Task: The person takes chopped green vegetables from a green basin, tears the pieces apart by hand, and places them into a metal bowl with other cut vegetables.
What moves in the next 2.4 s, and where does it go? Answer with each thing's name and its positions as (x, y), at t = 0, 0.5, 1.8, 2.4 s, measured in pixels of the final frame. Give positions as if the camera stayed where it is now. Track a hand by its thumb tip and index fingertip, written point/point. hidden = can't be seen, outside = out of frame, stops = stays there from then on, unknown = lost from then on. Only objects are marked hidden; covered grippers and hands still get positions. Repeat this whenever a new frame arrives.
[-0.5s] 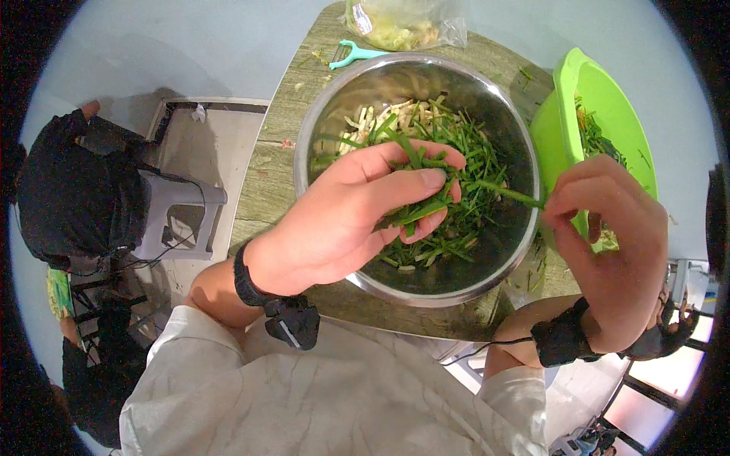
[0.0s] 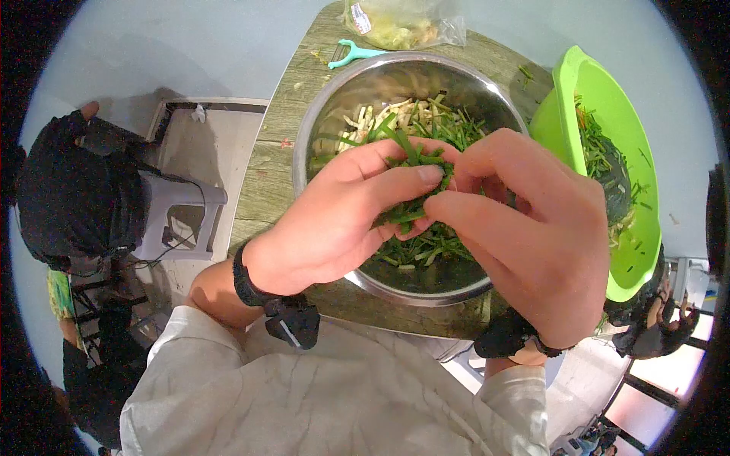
green vegetable strip: hidden hidden (457, 176) (494, 178)
right hand: (465, 219)/(458, 195) (514, 198)/(517, 179) (494, 185)/(488, 167) (542, 185)/(544, 175)

